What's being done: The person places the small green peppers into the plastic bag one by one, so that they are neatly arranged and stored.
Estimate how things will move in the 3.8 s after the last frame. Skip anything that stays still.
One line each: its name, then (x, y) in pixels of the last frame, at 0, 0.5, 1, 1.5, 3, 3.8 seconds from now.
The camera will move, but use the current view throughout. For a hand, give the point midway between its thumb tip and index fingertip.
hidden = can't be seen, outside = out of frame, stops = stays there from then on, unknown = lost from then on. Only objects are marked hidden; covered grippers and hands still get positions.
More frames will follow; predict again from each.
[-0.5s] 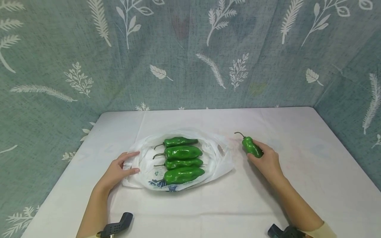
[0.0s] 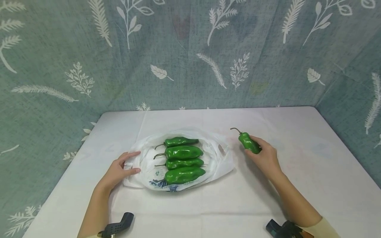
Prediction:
small green pepper: (249, 143) (245, 142) (234, 142) (221, 143) (189, 166) hidden
right hand: (241, 143) (237, 143) (226, 143) (211, 144) (180, 165) unknown

